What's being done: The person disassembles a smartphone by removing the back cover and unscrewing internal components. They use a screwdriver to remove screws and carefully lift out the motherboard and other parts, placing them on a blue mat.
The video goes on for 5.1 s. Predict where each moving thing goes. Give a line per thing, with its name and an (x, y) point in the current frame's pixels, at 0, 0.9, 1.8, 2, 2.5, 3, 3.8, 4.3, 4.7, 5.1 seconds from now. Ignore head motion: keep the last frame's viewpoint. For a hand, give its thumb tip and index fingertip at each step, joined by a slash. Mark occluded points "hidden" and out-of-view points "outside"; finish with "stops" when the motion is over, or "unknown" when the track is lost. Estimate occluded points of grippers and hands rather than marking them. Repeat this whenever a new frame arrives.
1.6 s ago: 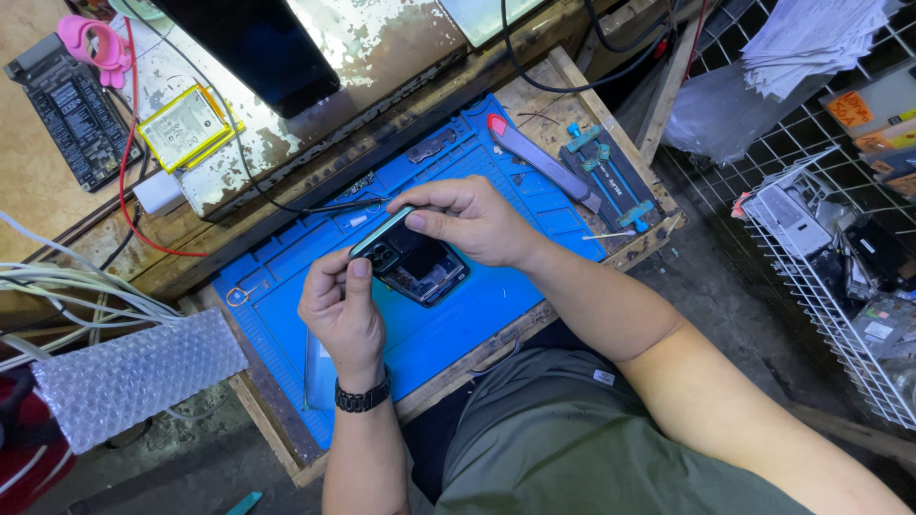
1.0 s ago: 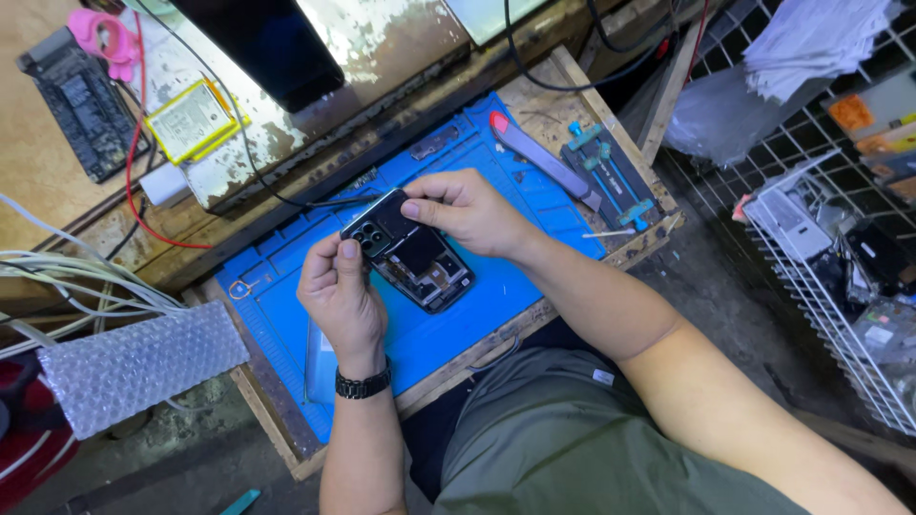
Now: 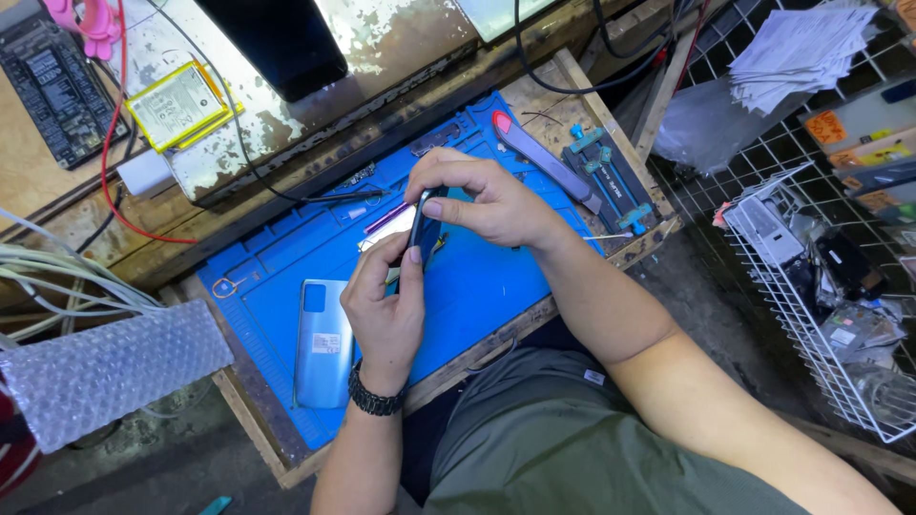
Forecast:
phone midframe with black cover: (422, 226) (423, 209) (424, 210) (423, 204) (425, 202) (427, 196) (426, 201) (426, 199) (431, 197) (428, 217)
left hand: (415, 249)/(410, 234) (404, 234)/(399, 222) (386, 237)/(386, 227) (383, 236)/(383, 229) (385, 235)/(387, 227) (388, 236)/(390, 227) (390, 236)/(394, 223) (394, 236)/(396, 222) (400, 237)/(399, 220) (406, 239)/(406, 228)
right hand: (427, 214)/(411, 202) (428, 212)/(407, 176) (414, 214)/(411, 167) (412, 217)/(415, 172) (410, 215)/(416, 166) (414, 214)/(426, 175) (415, 221)/(423, 176) (414, 219)/(422, 170) (421, 215)/(418, 176) (425, 198)/(423, 184)

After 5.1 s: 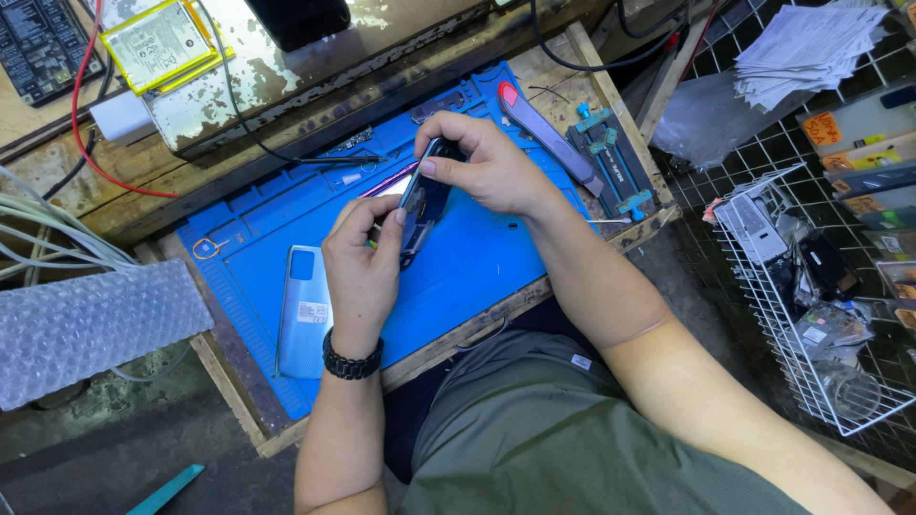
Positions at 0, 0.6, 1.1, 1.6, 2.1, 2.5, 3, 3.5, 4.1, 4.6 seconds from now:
smartphone body: (422, 205) (424, 211) (423, 199) (418, 197) (431, 181) (415, 200) (410, 196) (422, 207) (432, 277) (437, 301)
phone midframe with black cover: (424, 190) (423, 199) (426, 188) (431, 181) (439, 168) (423, 177) (416, 180) (423, 192) (438, 273) (447, 298)
left hand: (400, 212)/(401, 200) (412, 211)/(410, 208) (397, 207)/(395, 199) (370, 202)/(368, 193) (400, 220)/(392, 207) (376, 206)/(378, 187) (380, 207)/(394, 195) (394, 216)/(421, 210) (397, 300)/(399, 290) (412, 338)/(414, 326)
right hand: (422, 170)/(420, 157) (418, 190)/(424, 169) (424, 169)/(429, 156) (449, 151)/(430, 118) (468, 144)/(453, 122) (467, 153)/(438, 106) (440, 157)/(421, 114) (440, 166)/(440, 145) (454, 277)/(455, 263) (488, 323)/(484, 299)

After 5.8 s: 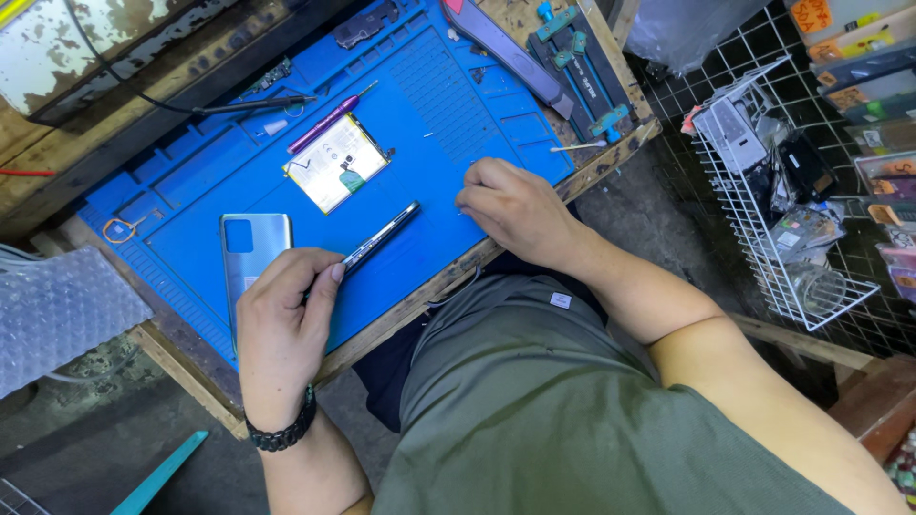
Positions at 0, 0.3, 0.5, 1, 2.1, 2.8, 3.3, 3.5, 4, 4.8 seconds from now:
smartphone body: (369, 246) (370, 247) (368, 248) (359, 245) (368, 244) (382, 271) (394, 273) (395, 271) (405, 289) (405, 289)
phone midframe with black cover: (381, 236) (379, 241) (371, 244) (359, 242) (365, 239) (358, 247) (364, 225) (355, 198) (404, 231) (398, 199)
left hand: (336, 265)/(337, 262) (338, 269)/(338, 265) (336, 269)/(338, 264) (328, 264)/(330, 260) (331, 275)/(333, 264) (378, 302)/(297, 272) (405, 314)/(348, 313) (400, 310)/(359, 300) (353, 229)/(355, 207) (353, 200)/(354, 195)
right hand: (467, 214)/(463, 203) (436, 225)/(407, 207) (421, 232)/(417, 219) (408, 222)/(402, 214) (423, 218)/(378, 216) (439, 212)/(405, 203) (415, 185)/(391, 177) (403, 152)/(381, 147) (427, 168)/(412, 174) (484, 228)/(481, 217)

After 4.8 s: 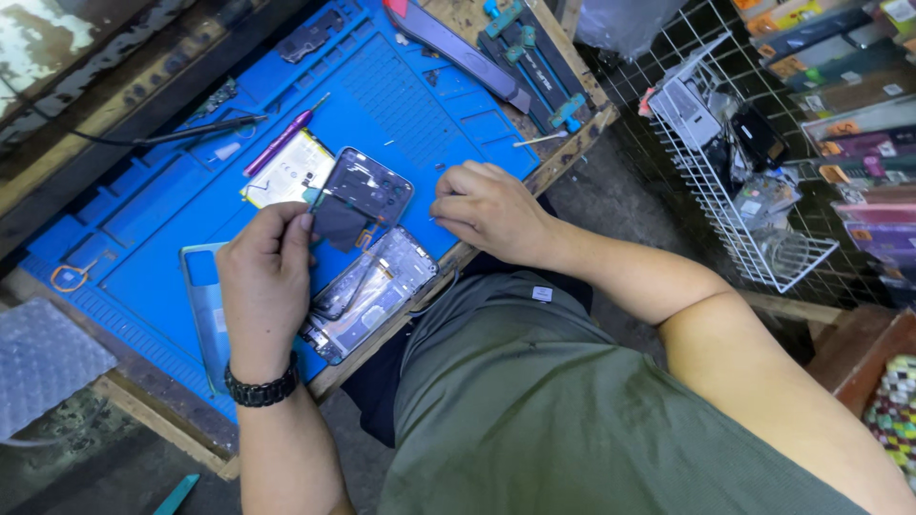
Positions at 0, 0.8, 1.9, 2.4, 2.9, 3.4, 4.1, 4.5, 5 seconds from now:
phone midframe with black cover: (351, 209) (373, 254) (368, 264) (370, 264) (370, 265) (373, 266) stops
left hand: (304, 215)/(305, 210) (338, 239)/(354, 239) (337, 245)/(351, 240) (345, 248)/(350, 246) (341, 244)/(351, 248) (342, 247)/(353, 247) (359, 249)/(350, 254) (361, 235)/(341, 251) (357, 233)/(346, 238)
right hand: (440, 227)/(436, 216) (388, 206)/(385, 195) (367, 233)/(361, 224) (370, 235)/(366, 228) (374, 234)/(367, 223) (376, 233)/(376, 227) (376, 232)/(380, 225) (376, 231)/(377, 223) (375, 230)/(372, 221)

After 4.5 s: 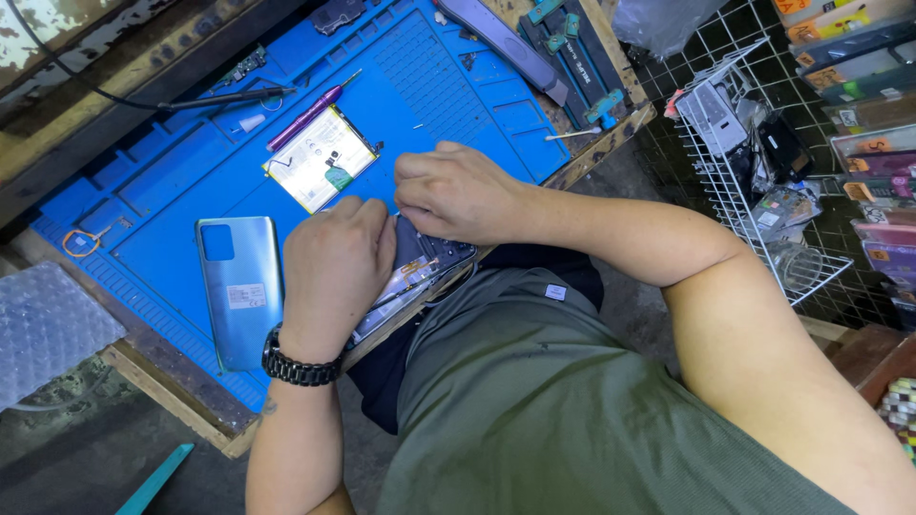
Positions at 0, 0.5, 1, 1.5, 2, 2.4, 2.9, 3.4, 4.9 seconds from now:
left hand: (395, 221)/(374, 235) (392, 218)/(379, 222) (393, 216)/(376, 225) (392, 217)/(376, 227) (392, 224)/(383, 222) (394, 225)/(383, 227) (369, 239)/(368, 225) (362, 230)/(363, 229) (365, 227)/(365, 232)

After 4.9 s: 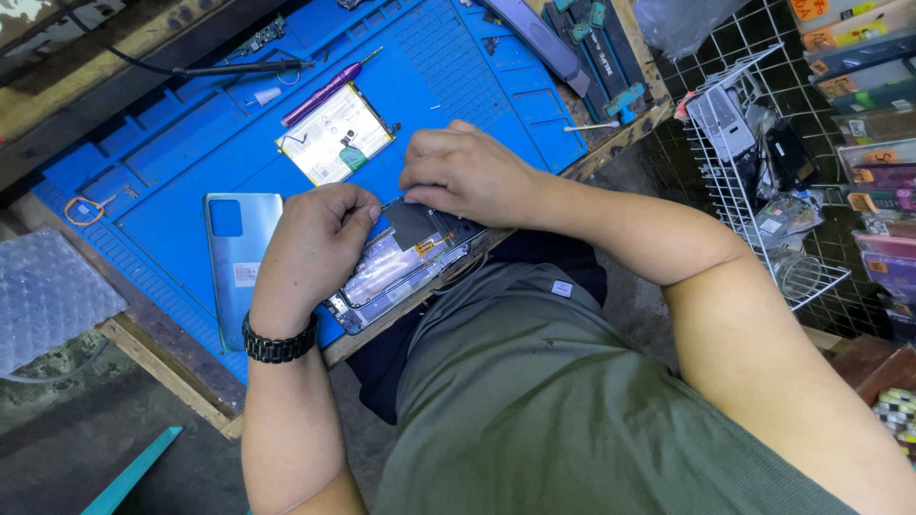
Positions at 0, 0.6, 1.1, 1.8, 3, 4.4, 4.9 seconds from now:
tiny silver side button: (435, 106) (435, 106) (422, 120) (403, 140) hidden hidden hidden
right hand: (411, 206)/(407, 193) (467, 119)/(461, 106) (437, 115)/(439, 107) (429, 147)/(410, 136) (446, 139)/(436, 129) (419, 190)/(415, 183) (413, 191)/(409, 180)

